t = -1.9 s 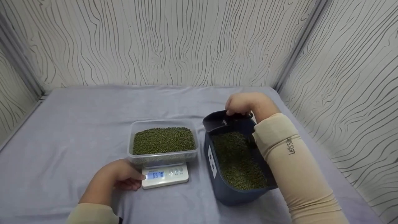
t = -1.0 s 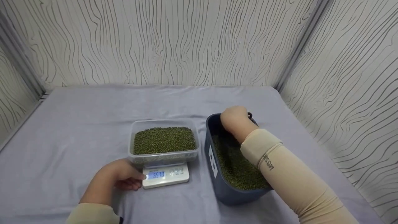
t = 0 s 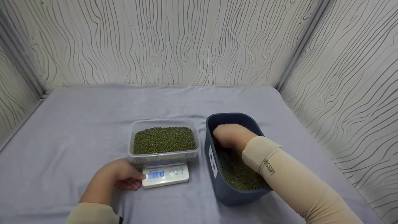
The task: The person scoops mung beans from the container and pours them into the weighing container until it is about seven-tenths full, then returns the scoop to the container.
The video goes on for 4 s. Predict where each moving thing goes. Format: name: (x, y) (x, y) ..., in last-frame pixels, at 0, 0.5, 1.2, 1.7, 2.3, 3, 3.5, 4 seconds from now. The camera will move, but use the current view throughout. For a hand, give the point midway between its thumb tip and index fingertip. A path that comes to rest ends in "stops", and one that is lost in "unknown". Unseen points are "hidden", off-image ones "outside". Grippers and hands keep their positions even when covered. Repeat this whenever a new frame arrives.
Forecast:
black plastic scoop: (225, 153) (228, 158) (230, 164) (231, 161) (234, 147) (243, 131) (245, 125) (233, 119)
right hand: (227, 147) (231, 154) (235, 158) (241, 154) (249, 139) (261, 127) (262, 128) (249, 120)

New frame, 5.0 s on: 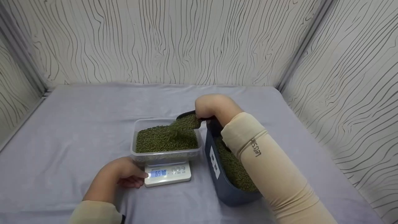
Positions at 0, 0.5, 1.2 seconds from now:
black plastic scoop: (189, 121) (179, 122) (176, 117)
right hand: (209, 121) (195, 121) (195, 119)

